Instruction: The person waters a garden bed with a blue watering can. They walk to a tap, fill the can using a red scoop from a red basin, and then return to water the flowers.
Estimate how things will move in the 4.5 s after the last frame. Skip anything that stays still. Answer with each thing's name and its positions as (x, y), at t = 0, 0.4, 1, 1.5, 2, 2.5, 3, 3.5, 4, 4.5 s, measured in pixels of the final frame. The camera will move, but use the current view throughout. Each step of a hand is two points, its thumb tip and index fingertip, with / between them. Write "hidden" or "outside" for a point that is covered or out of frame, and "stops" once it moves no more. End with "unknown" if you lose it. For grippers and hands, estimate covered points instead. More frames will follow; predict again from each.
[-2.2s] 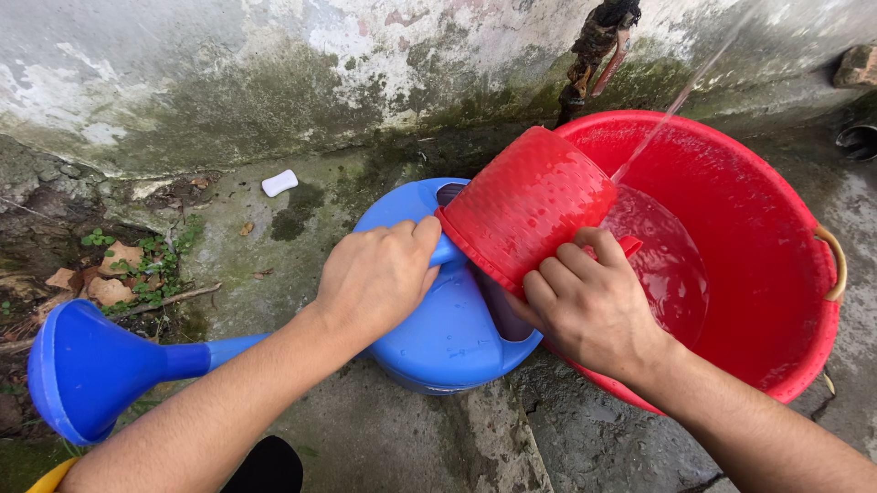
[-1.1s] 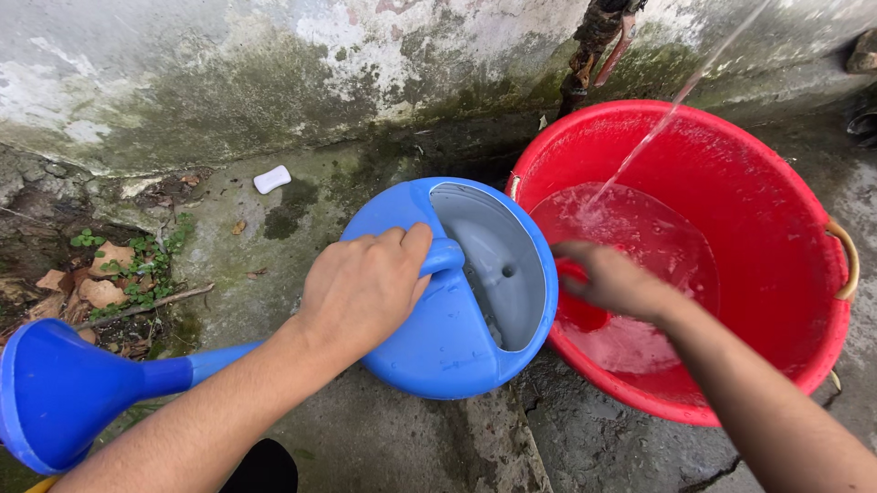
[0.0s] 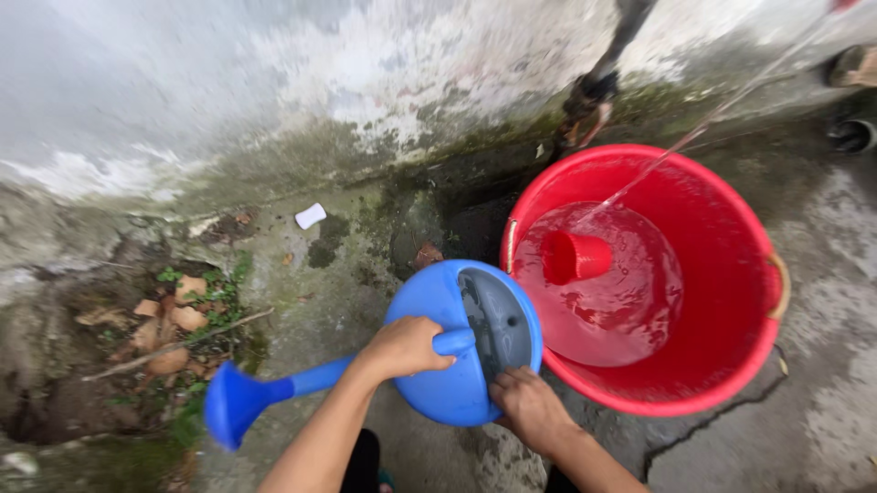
blue watering can: (460, 342) (508, 489) hidden hidden hidden hidden hidden hidden hidden hidden
left hand: (449, 368)/(432, 358) outside/(471, 491) unknown
right hand: (500, 428)/(500, 408) outside unknown

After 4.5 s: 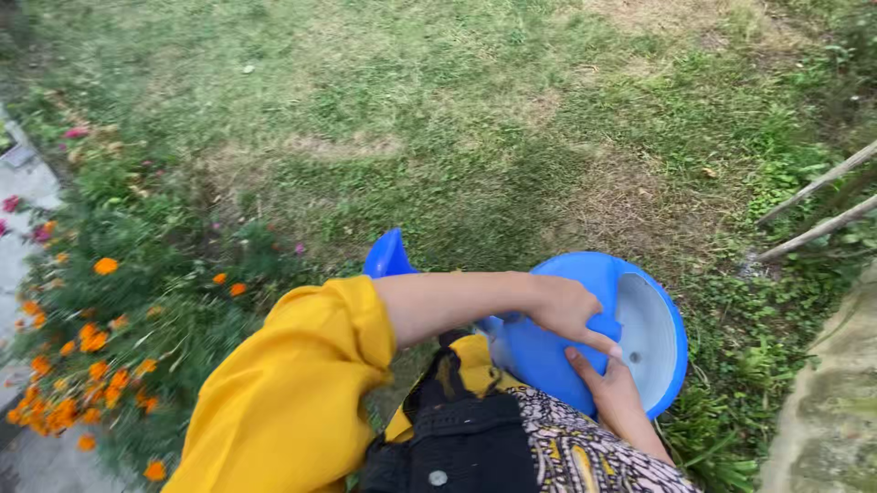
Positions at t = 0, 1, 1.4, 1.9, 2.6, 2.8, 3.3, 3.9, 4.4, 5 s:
blue watering can: (596, 336) (750, 84) outside outside outside outside outside outside outside outside
left hand: (614, 359)/(584, 323) (750, 72)/(746, 64) outside outside outside outside outside outside outside outside
right hand: (575, 352)/(584, 348) (730, 110)/(737, 117) (732, 18)/(745, 29) outside outside outside outside outside outside outside

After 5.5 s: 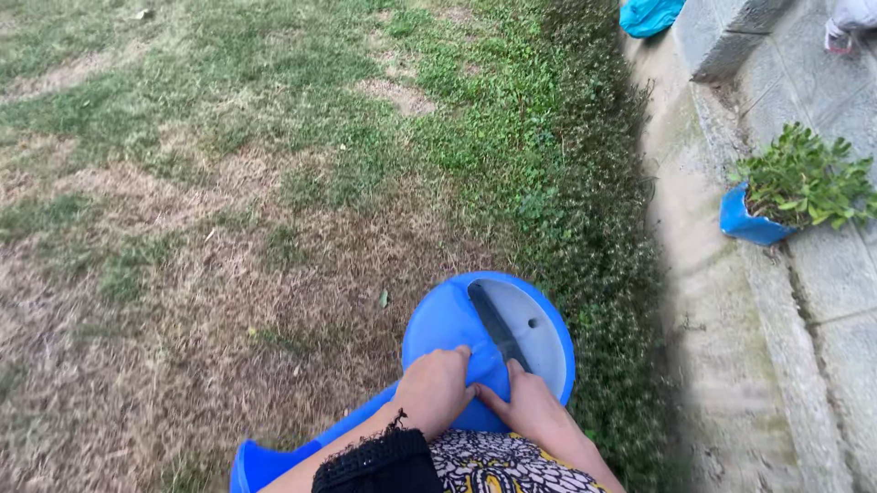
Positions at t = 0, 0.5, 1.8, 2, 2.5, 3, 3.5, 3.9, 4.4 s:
blue watering can: (488, 353) (491, 192) outside outside outside outside outside outside outside
left hand: (476, 392)/(461, 369) (478, 202)/(472, 190) outside outside outside outside outside outside outside
right hand: (478, 390)/(509, 374) (484, 219)/(508, 221) outside/(518, 4) outside outside outside outside outside outside

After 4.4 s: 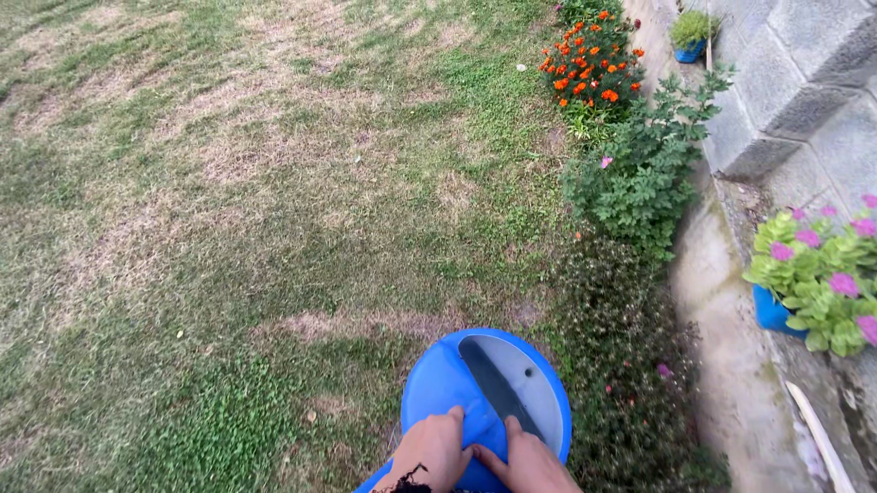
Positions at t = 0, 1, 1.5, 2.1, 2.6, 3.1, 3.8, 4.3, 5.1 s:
blue watering can: (485, 409) (491, 172) (502, 104) (493, 29) (497, 2) outside outside outside outside
left hand: (470, 452)/(453, 424) (481, 172)/(470, 166) (495, 99)/(486, 96) (487, 26)/(479, 25) outside outside outside outside outside
right hand: (479, 450)/(512, 428) (485, 198)/(506, 198) (499, 129)/(516, 129) (489, 44)/(505, 47) (495, 12)/(509, 17) outside outside outside outside

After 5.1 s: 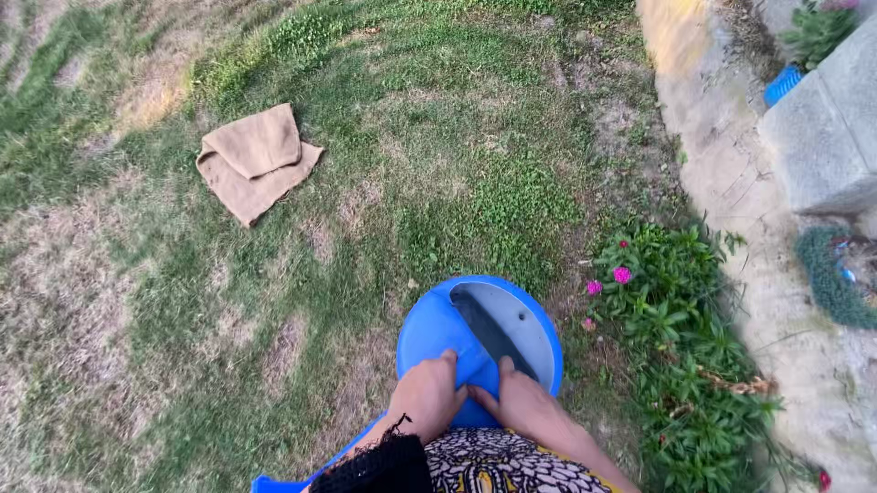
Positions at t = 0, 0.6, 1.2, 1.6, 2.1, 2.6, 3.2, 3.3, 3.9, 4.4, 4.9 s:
blue watering can: (480, 355) (469, 163) (455, 53) outside outside outside outside outside outside outside outside
left hand: (462, 391)/(446, 370) (465, 183)/(448, 172) (449, 60)/(436, 57) outside outside outside outside outside outside outside outside
right hand: (475, 392)/(507, 376) (475, 192)/(493, 180) (460, 76)/(478, 69) (429, 17)/(447, 15) outside outside outside outside outside outside outside

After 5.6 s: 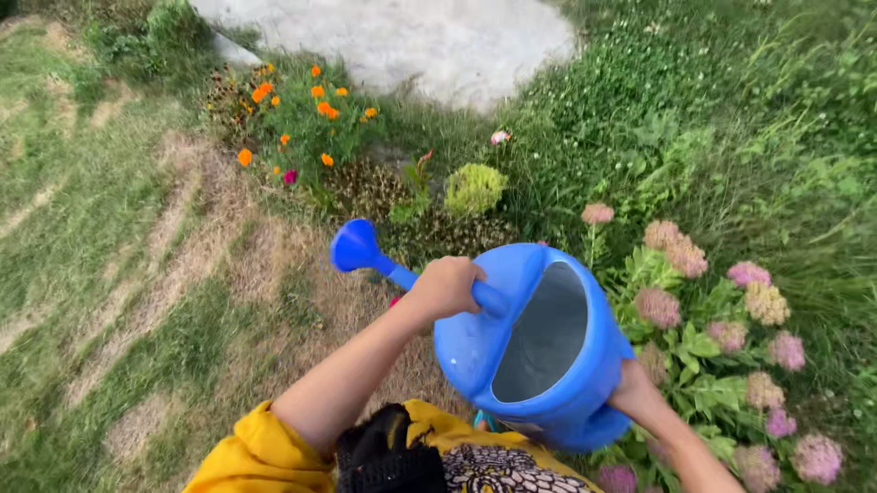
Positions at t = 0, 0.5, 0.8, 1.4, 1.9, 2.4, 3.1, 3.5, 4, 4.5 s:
blue watering can: (532, 345) (570, 359) (573, 360) (576, 358) (600, 434) (595, 455) (564, 388) (559, 378) (561, 363) (564, 340)
left hand: (476, 310)/(481, 281) (511, 277)/(525, 265) (506, 281)/(536, 268) (514, 282)/(524, 283) (557, 329)/(565, 334) (535, 348)/(546, 356) (499, 312)/(509, 305) (490, 311)/(501, 300) (497, 268)/(502, 267) (527, 236)/(534, 236)
right hand: (590, 379)/(588, 355) (603, 437)/(609, 411) (589, 423)/(599, 409) (573, 430)/(592, 433) outside outside (560, 449)/(582, 448) (558, 437)/(580, 436) (580, 404)/(598, 405) (590, 413)/(613, 422)

